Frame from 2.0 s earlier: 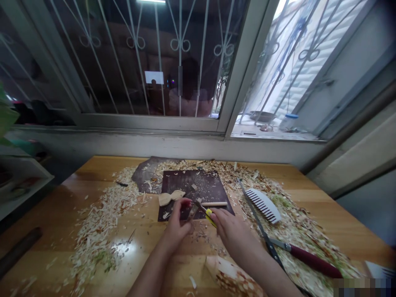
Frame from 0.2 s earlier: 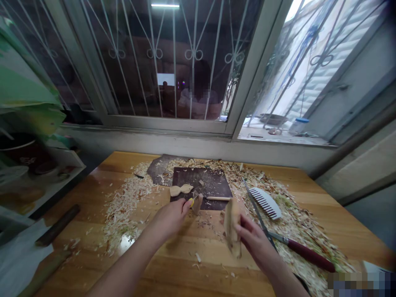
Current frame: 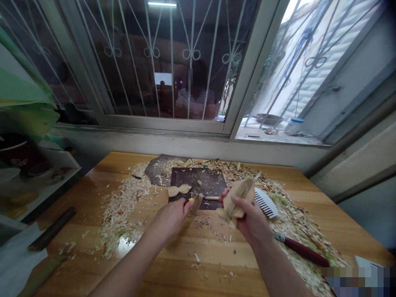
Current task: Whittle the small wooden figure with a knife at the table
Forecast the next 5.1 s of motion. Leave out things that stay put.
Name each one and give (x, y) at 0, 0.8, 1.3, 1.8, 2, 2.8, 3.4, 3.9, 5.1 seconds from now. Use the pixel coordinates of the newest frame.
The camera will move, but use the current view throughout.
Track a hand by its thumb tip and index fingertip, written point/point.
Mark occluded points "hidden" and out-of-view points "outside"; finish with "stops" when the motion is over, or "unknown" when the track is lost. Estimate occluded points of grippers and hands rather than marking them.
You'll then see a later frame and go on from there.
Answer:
tapered wood chunk with bark patches: (237, 200) (201, 176) (206, 174) (212, 169) (205, 175) (205, 173) (201, 174) (217, 167) (216, 170)
right hand: (231, 195)/(230, 189) (193, 170)/(199, 167) (197, 169)/(203, 166) (199, 166)/(207, 161) (198, 166)/(204, 158) (199, 159)/(201, 162) (194, 162)/(195, 164) (205, 159)/(205, 159) (206, 162)/(206, 163)

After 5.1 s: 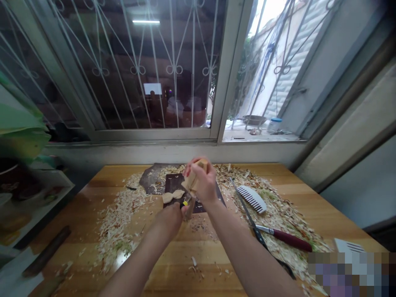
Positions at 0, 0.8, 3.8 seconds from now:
flat notched wooden workpiece: (189, 209) (187, 211) (207, 200)
tapered wood chunk with bark patches: (195, 176) (188, 182) hidden
left hand: (185, 206)/(180, 211) (183, 207)/(179, 213) (173, 190)/(189, 208)
right hand: (189, 169)/(190, 169) (185, 169)/(186, 169) (207, 199)/(198, 205)

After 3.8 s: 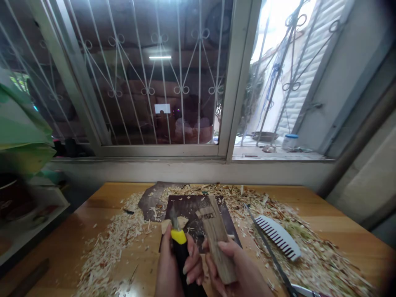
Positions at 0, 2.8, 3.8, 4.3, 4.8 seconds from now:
yellow and black utility knife: (182, 254) hidden (191, 236) (198, 237) (227, 230)
flat notched wooden workpiece: (217, 241) (184, 243) (200, 259) (200, 253) (176, 231)
left hand: (172, 223)/(192, 254) (206, 259)/(195, 233) (210, 273)/(197, 237) (201, 260)/(197, 252) (186, 231)/(178, 233)
right hand: (217, 240)/(204, 248) (215, 251)/(210, 232) (208, 264)/(211, 252) (206, 260)/(207, 248) (236, 243)/(232, 231)

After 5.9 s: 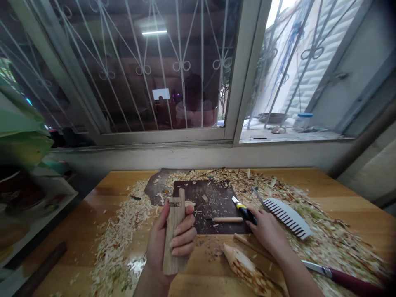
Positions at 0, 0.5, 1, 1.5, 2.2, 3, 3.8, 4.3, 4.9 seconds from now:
yellow and black utility knife: (246, 214) (244, 213) (259, 226) stops
flat notched wooden workpiece: (175, 233) (176, 236) (169, 230) (171, 230) (181, 239) (212, 241) (212, 242) (212, 241) (209, 244)
wood-handled carving chisel: (249, 245) (249, 245) (245, 242) (242, 239) (235, 208) (233, 225) (226, 221) stops
left hand: (173, 203)/(191, 211) (174, 204)/(194, 215) (164, 202)/(178, 206) (168, 201)/(184, 206) (181, 209)/(206, 211) (214, 251)/(215, 236) (216, 249)/(217, 236) (216, 249)/(216, 235) (226, 230)/(224, 220)
right hand: (249, 219)/(246, 209) (243, 214)/(242, 206) (237, 221)/(235, 214) (240, 222)/(238, 218) (253, 207)/(256, 208) (239, 209)/(240, 211) (223, 217)/(227, 223) (222, 218)/(227, 224) (221, 215)/(224, 218)

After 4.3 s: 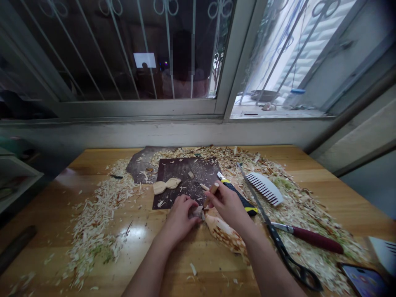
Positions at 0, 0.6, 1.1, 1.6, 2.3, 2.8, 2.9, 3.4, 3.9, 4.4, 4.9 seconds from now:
flat notched wooden workpiece: (196, 213) (194, 217) (188, 219) stops
tapered wood chunk with bark patches: (227, 235) (227, 235) (227, 235) (236, 216) (213, 174) (207, 177) (226, 154) (206, 188) (230, 161) (223, 174) (211, 185)
wood-handled carving chisel: (210, 196) (207, 194) (205, 197) (207, 199) (206, 204) (206, 206) (207, 205) (205, 209) (207, 205) (207, 207) (205, 209)
left hand: (199, 220)/(200, 208) (209, 203)/(209, 194) (206, 204)/(207, 202) (208, 206)/(206, 205) (206, 211)/(206, 210) stops
right hand: (206, 193)/(211, 198) (206, 189)/(208, 193) (211, 206)/(212, 197) (235, 222)/(230, 204) (206, 185)/(209, 165) (201, 190)/(204, 164) (208, 175)/(216, 145) (205, 197)/(206, 172) (207, 186)/(208, 164) (218, 179)/(224, 155) (207, 199)/(209, 168)

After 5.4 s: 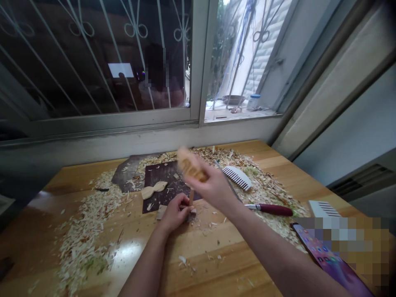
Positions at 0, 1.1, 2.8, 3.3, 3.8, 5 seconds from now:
flat notched wooden workpiece: (175, 214) (175, 214) (176, 204) (173, 206) (178, 203) (177, 214)
tapered wood chunk with bark patches: (193, 167) (207, 203) hidden hidden hidden hidden
wood-handled carving chisel: (191, 200) (180, 194) hidden hidden hidden hidden
left hand: (191, 209)/(190, 207) (185, 199)/(182, 199) (176, 202)/(172, 205) (173, 208)/(172, 207) (175, 211)/(178, 207) (170, 202)/(173, 209)
right hand: (186, 183)/(183, 169) (210, 209)/(208, 192) unknown

